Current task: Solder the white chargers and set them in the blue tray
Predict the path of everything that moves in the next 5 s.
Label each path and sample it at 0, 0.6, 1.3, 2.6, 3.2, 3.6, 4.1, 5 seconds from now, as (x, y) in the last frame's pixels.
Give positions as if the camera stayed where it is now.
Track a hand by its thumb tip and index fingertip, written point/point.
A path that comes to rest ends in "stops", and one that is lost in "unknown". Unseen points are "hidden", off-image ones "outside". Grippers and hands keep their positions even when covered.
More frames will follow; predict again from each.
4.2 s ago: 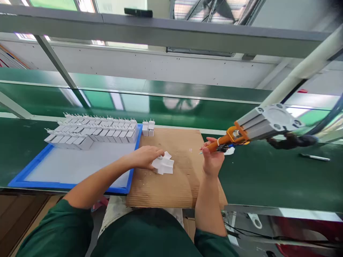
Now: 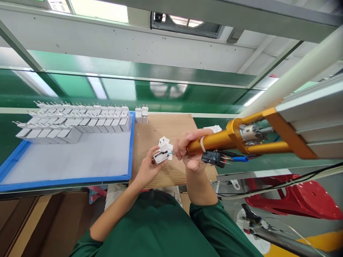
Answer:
orange and silver dispensing tool: (252, 133) (259, 137) (260, 139) (259, 140) (259, 140) (252, 131) (254, 134) (255, 135)
left hand: (166, 162)/(160, 148) (174, 163)/(166, 146) (174, 163)/(167, 147) (173, 164)/(167, 147) (174, 164)/(167, 148) (160, 165)/(159, 153) (162, 157)/(164, 148) (157, 159)/(158, 140)
right hand: (189, 170)/(190, 140) (190, 176)/(187, 145) (190, 173)/(187, 146) (192, 174)/(189, 145) (195, 181)/(190, 145) (204, 169)/(194, 139) (212, 167)/(200, 140) (215, 169)/(201, 140)

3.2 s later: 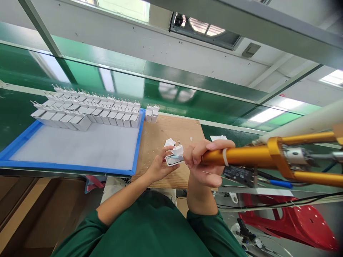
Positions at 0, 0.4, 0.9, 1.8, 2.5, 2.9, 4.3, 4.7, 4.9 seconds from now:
orange and silver dispensing tool: (295, 156) (282, 146) (281, 149) (280, 150) (278, 151) (279, 151) (267, 137) stops
white charger: (174, 158) (162, 158) (165, 155) (164, 156) (162, 158) stops
left hand: (181, 167)/(175, 150) (164, 165)/(165, 154) (168, 158)/(170, 150) (163, 160)/(166, 140) (169, 161)/(168, 156) (161, 159)/(168, 157) (167, 158)/(169, 152) (165, 158)/(172, 157) (165, 158)/(173, 158)
right hand: (215, 186)/(211, 150) (223, 176)/(214, 145) (229, 176)/(217, 147) (232, 178)/(218, 147) (231, 176)/(218, 148) (231, 175)/(218, 148) (225, 161)/(216, 139) stops

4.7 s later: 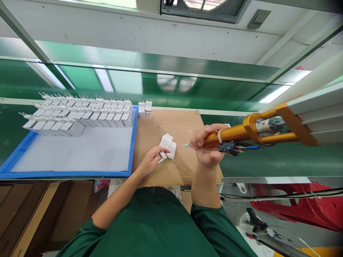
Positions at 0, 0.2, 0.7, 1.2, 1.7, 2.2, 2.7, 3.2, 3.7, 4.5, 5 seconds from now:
orange and silver dispensing tool: (265, 126) (264, 127) (265, 126) (242, 135) (239, 136) (219, 141) (232, 138) (261, 131) (259, 127) stops
white charger: (161, 156) (161, 156) (159, 157) (85, 132) (80, 127) (73, 129) (77, 130) stops
white charger: (148, 110) (148, 110) (148, 110) (148, 110) (148, 110) (148, 110) (148, 110) (148, 110) (152, 117) (158, 129) (160, 130)
white charger: (141, 110) (141, 110) (141, 110) (141, 110) (141, 110) (141, 110) (141, 110) (141, 110) (144, 115) (152, 130) (149, 136)
left hand: (160, 156)/(169, 154) (160, 155)/(169, 154) (160, 161)/(161, 157) (95, 134)/(92, 128) (86, 131)/(81, 127) (84, 131)/(86, 123) (49, 131)/(18, 126) (47, 126)/(11, 116) (152, 116)/(150, 99) (160, 137)/(158, 120) (160, 134)/(157, 127)

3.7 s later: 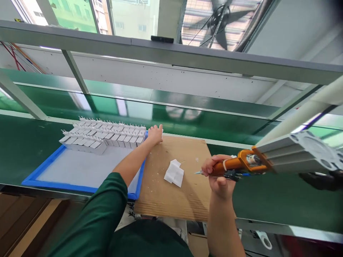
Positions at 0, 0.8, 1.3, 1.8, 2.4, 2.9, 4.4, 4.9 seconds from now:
orange and silver dispensing tool: (254, 161) (254, 160) (254, 159) (256, 161) (254, 161) (260, 168) stops
white charger: (162, 143) (167, 154) (169, 155) (177, 176) (174, 181) (176, 180) stops
white charger: (157, 142) (163, 154) (160, 153) stops
left hand: (162, 141)/(162, 127) (168, 161)/(168, 145) (169, 159)/(166, 152) (176, 184)/(175, 175) (170, 176)/(172, 176) (177, 186)/(176, 173) (179, 186)/(179, 170) (179, 186)/(179, 170)
right hand: (220, 180)/(214, 160) (220, 179)/(214, 161) (220, 180)/(215, 161) (220, 180)/(215, 162) (215, 183)/(210, 163) (213, 192)/(208, 167) (211, 189)/(209, 170) (211, 191)/(209, 171)

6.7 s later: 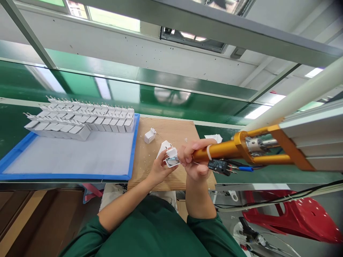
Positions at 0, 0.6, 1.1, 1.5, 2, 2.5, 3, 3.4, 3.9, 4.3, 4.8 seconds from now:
white charger: (172, 161) (172, 160) (172, 161) (171, 160) (168, 154) stops
left hand: (179, 166)/(173, 149) (178, 166)/(173, 149) (177, 167)/(173, 150) (173, 167)/(171, 153) (170, 157)/(170, 149) (170, 155)/(173, 146) (169, 158)/(172, 143) (168, 159)/(170, 151) (169, 160)/(169, 154) (166, 157)/(170, 154) (168, 157)/(175, 153)
right hand: (201, 171)/(196, 150) (200, 171)/(195, 150) (201, 171)/(197, 150) (204, 175)/(198, 149) (211, 172)/(205, 150) (213, 175)/(207, 152) (213, 174)/(208, 152) (213, 173)/(208, 151) (213, 172)/(206, 151) (212, 170)/(206, 151) (211, 168)/(207, 149)

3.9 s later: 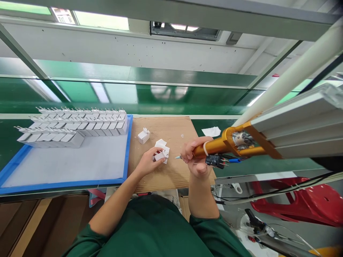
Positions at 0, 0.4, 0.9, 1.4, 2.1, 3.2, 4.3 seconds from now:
orange and silver dispensing tool: (242, 139) (242, 139) (241, 137) (240, 136) (233, 133) (236, 131) (235, 134)
white charger: (160, 156) (160, 155) (161, 154) (159, 154) (100, 138) (81, 140) (81, 140)
white charger: (144, 136) (144, 136) (144, 136) (144, 136) (144, 136) (143, 136) (161, 157)
left hand: (165, 159)/(164, 152) (161, 156)/(165, 152) (163, 156)/(170, 151) (163, 156)/(162, 152) (107, 141)/(107, 135) (142, 141)/(137, 131) (163, 159)/(163, 151)
right hand: (198, 169)/(193, 147) (198, 167)/(194, 147) (198, 165)/(194, 145) (199, 163)/(196, 143) (202, 157)/(197, 140) (198, 156)/(196, 139) (194, 163)/(190, 142)

